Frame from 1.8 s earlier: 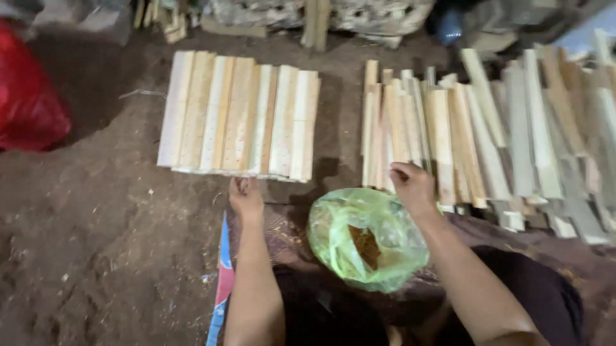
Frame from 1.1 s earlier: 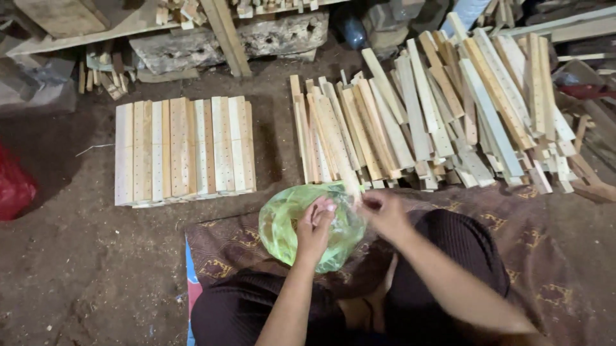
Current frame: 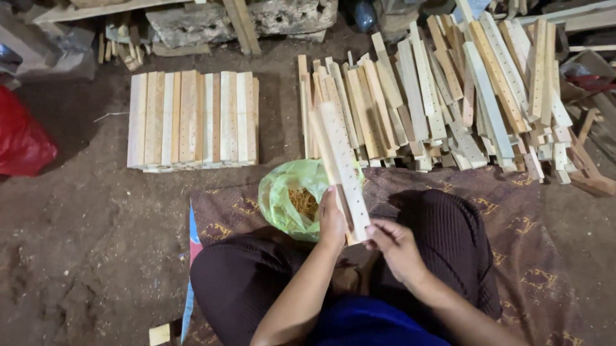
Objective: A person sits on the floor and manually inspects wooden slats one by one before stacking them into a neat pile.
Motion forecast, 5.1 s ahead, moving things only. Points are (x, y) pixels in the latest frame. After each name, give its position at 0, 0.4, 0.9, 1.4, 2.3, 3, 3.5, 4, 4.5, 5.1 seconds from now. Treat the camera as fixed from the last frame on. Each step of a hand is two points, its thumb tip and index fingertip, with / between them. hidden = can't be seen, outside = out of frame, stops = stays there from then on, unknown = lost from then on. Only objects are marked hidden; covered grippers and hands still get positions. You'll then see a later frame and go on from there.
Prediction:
bundle of drilled wooden slats: (340, 173) (328, 180) (304, 189) (301, 191) (319, 184) (330, 186) (329, 172) (325, 179) stops
left hand: (333, 185)/(340, 184) (335, 201)/(339, 196) (314, 177)/(284, 166) (302, 177)/(290, 171) (320, 183)/(329, 190) (338, 179)/(341, 193) (339, 177)/(323, 180) (338, 184)/(331, 184) (335, 185)/(328, 185) (327, 191)/(321, 190)
right hand: (370, 229)/(364, 224) (354, 250)/(349, 237) (354, 246)/(356, 223) (349, 248)/(351, 226) (356, 215)/(356, 225) (421, 114)/(426, 114) (366, 225)/(362, 220) (433, 120)/(419, 108) (430, 124)/(424, 113) (355, 238)/(355, 213)

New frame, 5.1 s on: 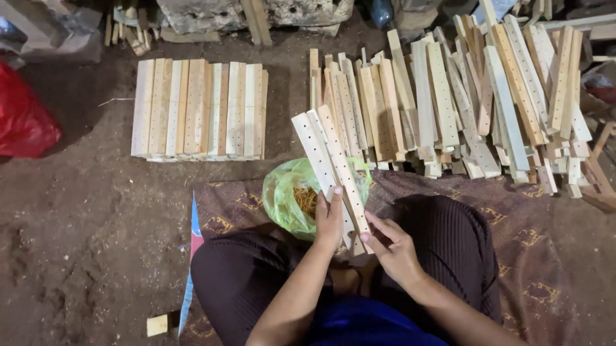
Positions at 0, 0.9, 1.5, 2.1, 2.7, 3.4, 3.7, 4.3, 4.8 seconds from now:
bundle of drilled wooden slats: (334, 181) (336, 185) (336, 194) (322, 199) (303, 198) (291, 199) (305, 199) (336, 224) (332, 235)
yellow rubber band: hidden hidden hidden hidden hidden hidden (328, 204) (365, 157) (346, 173)
left hand: (338, 189)/(331, 187) (346, 190)/(344, 193) (355, 195)/(352, 194) (336, 194)/(334, 195) (320, 200)/(317, 193) (305, 196)/(301, 192) (320, 207)/(315, 201) (339, 244)/(334, 239) (344, 249)/(341, 248)
right hand: (363, 239)/(365, 214) (352, 250)/(356, 219) (353, 236)/(348, 240) (360, 273)/(353, 235) (331, 244)/(334, 243) (330, 198)/(326, 191) (326, 200)/(329, 201) (368, 156)/(362, 133) (352, 177)/(347, 164)

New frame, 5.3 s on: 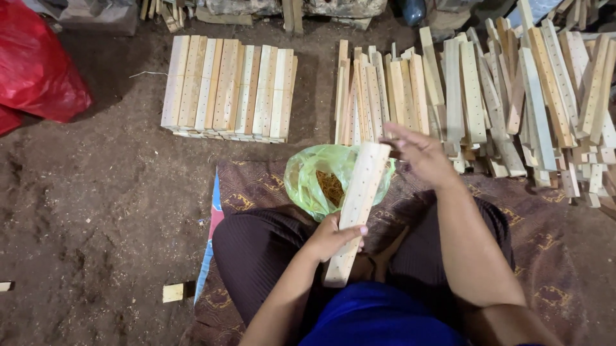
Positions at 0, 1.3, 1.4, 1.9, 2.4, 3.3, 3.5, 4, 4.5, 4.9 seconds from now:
bundle of drilled wooden slats: (357, 213) (330, 195) (339, 196) (362, 203) (360, 204) (380, 183) (373, 182) (366, 184) (363, 185) (358, 180)
yellow rubber band: (387, 154) (326, 173) (335, 172) (370, 168) (365, 163) (376, 158) (378, 157) (368, 170) (364, 171) (357, 168)
left hand: (361, 229)/(357, 227) (346, 195)/(344, 196) (353, 197)/(348, 198) (370, 220)/(364, 220) (371, 209)/(370, 210) (372, 235)/(367, 231) (370, 233)/(365, 231) (370, 230)/(364, 229) (371, 230)/(364, 228) (364, 224)/(358, 224)
right hand: (398, 141)/(390, 126) (390, 166)/(390, 180) (408, 151)/(404, 163) (367, 139)/(371, 117) (367, 145)/(355, 150) (388, 142)/(371, 150) (377, 156)/(359, 163) (373, 158)/(356, 171) stops

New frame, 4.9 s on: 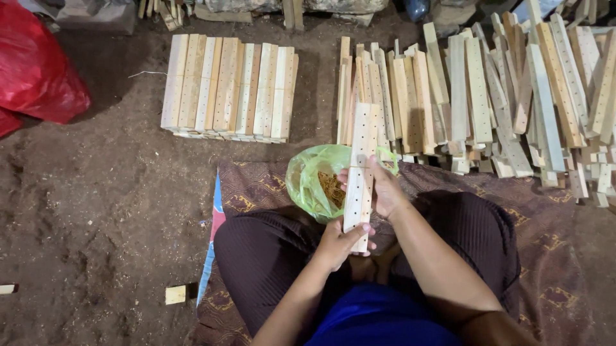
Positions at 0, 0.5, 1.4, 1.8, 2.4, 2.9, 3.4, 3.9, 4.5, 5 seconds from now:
bundle of drilled wooden slats: (362, 179) (329, 148) (244, 80) stops
bundle of pale drilled wooden slats: hidden hidden hidden hidden hidden hidden (365, 132) (372, 154) (370, 156) (377, 144)
tan wooden slat: hidden hidden hidden hidden hidden hidden hidden hidden (402, 108) (420, 112)
yellow rubber band: (361, 167) (324, 137) hidden hidden hidden hidden hidden hidden hidden hidden
left hand: (368, 224)/(362, 224) (336, 185)/(332, 188) (239, 121)/(232, 125) (231, 119)/(226, 122) (259, 134)/(254, 135) (339, 153)/(334, 149) (389, 149)/(371, 152) (379, 164)/(382, 162) (380, 168)/(377, 170) (386, 155)/(383, 158)
right hand: (375, 155)/(358, 168) (329, 140)/(338, 139) (238, 83)/(246, 67) (236, 88)/(238, 76) (367, 129)/(369, 123) (417, 138)/(425, 123) (395, 185)/(394, 179) (413, 148)/(436, 135) (400, 158)/(413, 144) (426, 156)/(430, 152)

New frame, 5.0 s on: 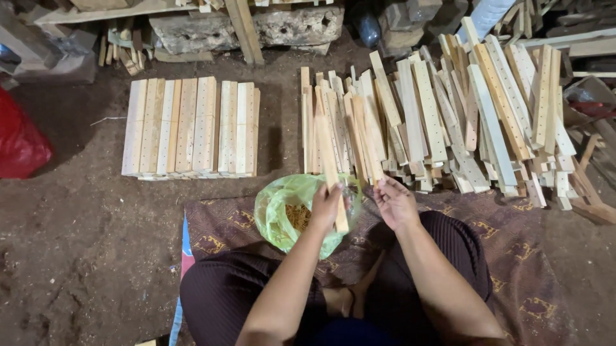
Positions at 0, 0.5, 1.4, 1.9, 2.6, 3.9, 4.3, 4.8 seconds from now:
bundle of pale drilled wooden slats: (331, 173) (350, 132) (328, 157) (305, 167) (310, 173) (332, 188) (333, 181) (334, 189)
tan wooden slat: (368, 139) (362, 132) (343, 148) stops
left hand: (340, 184)/(339, 186) (368, 144)/(362, 147) (328, 167)/(325, 170) (329, 180)/(324, 179) (334, 190)/(329, 196) (336, 189)/(338, 199) (342, 190)/(335, 195) (342, 201)/(332, 198)
right hand: (379, 181)/(383, 177) (371, 177)/(378, 166) (361, 210)/(373, 197) (348, 229)/(352, 210) (336, 243)/(336, 238) (454, 141)/(457, 140) (362, 233)/(370, 216) (419, 137)/(426, 133)

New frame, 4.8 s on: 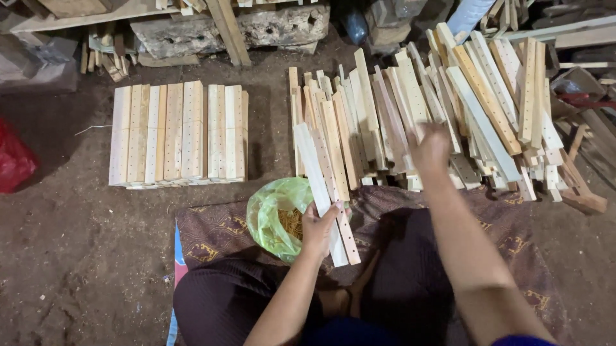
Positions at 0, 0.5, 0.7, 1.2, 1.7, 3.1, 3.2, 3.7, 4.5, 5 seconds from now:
bundle of pale drilled wooden slats: (327, 194) (325, 195) (327, 195) (314, 203) (314, 214) (308, 221) (307, 222) (297, 219) (294, 230) (252, 227)
left hand: (335, 205)/(326, 203) (336, 210)/(323, 203) (341, 212)/(327, 205) (329, 209)/(324, 211) (331, 214)/(325, 213) (316, 204)/(312, 193) (313, 202)/(311, 195) (294, 196)/(296, 194) (294, 207)/(296, 204) (249, 209)/(251, 207)
right hand: (409, 137)/(416, 133) (427, 125)/(438, 126) (395, 183)/(396, 181) (345, 257)/(348, 237) (333, 264)/(338, 265) (336, 259)/(330, 265) (337, 258)/(329, 264) (339, 299)/(332, 237) (317, 277)/(317, 271) (297, 221)/(299, 223)

